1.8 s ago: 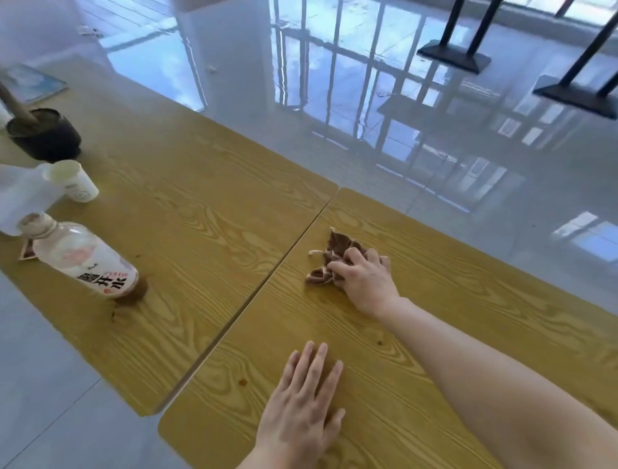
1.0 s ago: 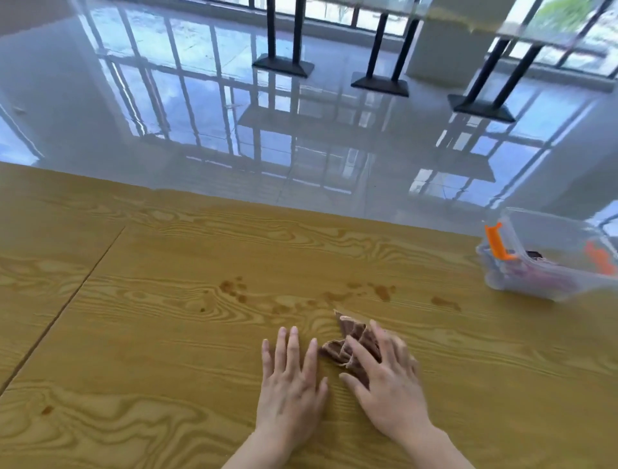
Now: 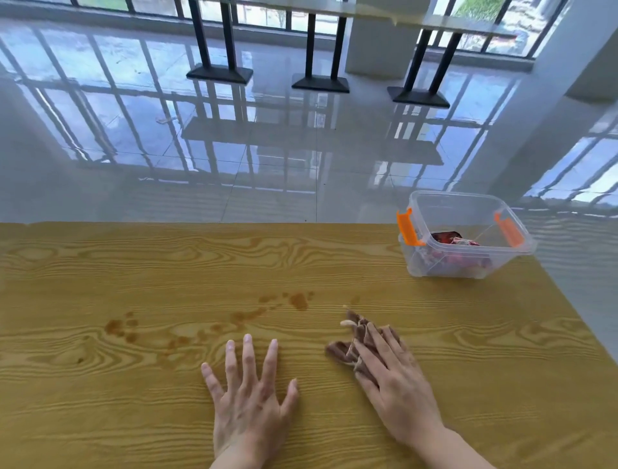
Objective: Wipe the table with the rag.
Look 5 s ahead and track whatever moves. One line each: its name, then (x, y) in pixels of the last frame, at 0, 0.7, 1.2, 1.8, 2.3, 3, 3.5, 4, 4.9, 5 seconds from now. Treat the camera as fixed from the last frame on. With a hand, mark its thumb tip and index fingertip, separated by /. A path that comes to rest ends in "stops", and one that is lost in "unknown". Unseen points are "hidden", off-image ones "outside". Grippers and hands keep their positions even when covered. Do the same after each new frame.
brown checked rag: (357, 344) (346, 277) (328, 280) (287, 345) (278, 351) (284, 273) (267, 277) (236, 299) (221, 314) (182, 388)
left hand: (294, 385)/(272, 349) (294, 388)/(272, 351) (294, 388)/(273, 352) (180, 411)/(157, 376) (179, 410)/(153, 371) (181, 413)/(157, 377) (182, 414)/(155, 377) (182, 414)/(156, 378) (108, 423)/(80, 382) (109, 424)/(80, 383)
right hand: (360, 370)/(358, 339) (341, 288)/(346, 267) (322, 292)/(328, 271) (285, 373)/(283, 340) (276, 380)/(276, 347) (275, 283)/(284, 263) (257, 290)/(265, 268) (221, 322)/(228, 295) (210, 341)/(216, 311) (184, 426)/(179, 386)

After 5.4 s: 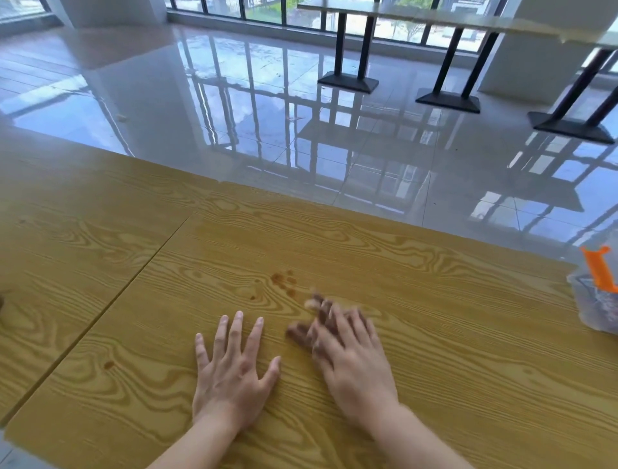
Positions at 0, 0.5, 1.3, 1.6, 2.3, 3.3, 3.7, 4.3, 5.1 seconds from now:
brown checked rag: (319, 324) (308, 332) (309, 286) (320, 273) (294, 290) (258, 294) (195, 329) (186, 303) (231, 319)
left hand: (277, 358)/(259, 318) (277, 366)/(260, 330) (242, 328)/(222, 293) (245, 328)/(225, 294) (244, 329)/(223, 294) (244, 335)/(222, 299) (106, 391)/(65, 354) (105, 404)/(64, 371) (203, 328)/(185, 293)
right hand: (315, 352)/(317, 319) (306, 361)/(304, 330) (300, 308)/(306, 283) (314, 290)/(321, 268) (295, 313)/(293, 287) (257, 318)/(254, 293) (188, 352)/(191, 328) (188, 331)/(184, 310) (238, 351)/(230, 326)

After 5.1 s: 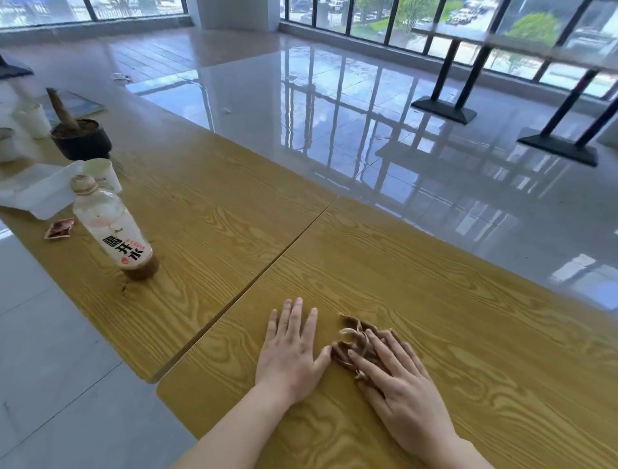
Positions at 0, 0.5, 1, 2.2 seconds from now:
brown checked rag: (357, 343) (428, 348) (443, 270) (367, 256)
left hand: (328, 344)/(311, 302) (351, 347)/(341, 307) (360, 322)/(348, 292) (371, 277)/(377, 246)
right hand: (362, 379)/(354, 350) (429, 382)/(424, 351) (426, 280)/(434, 264) (375, 282)/(375, 254)

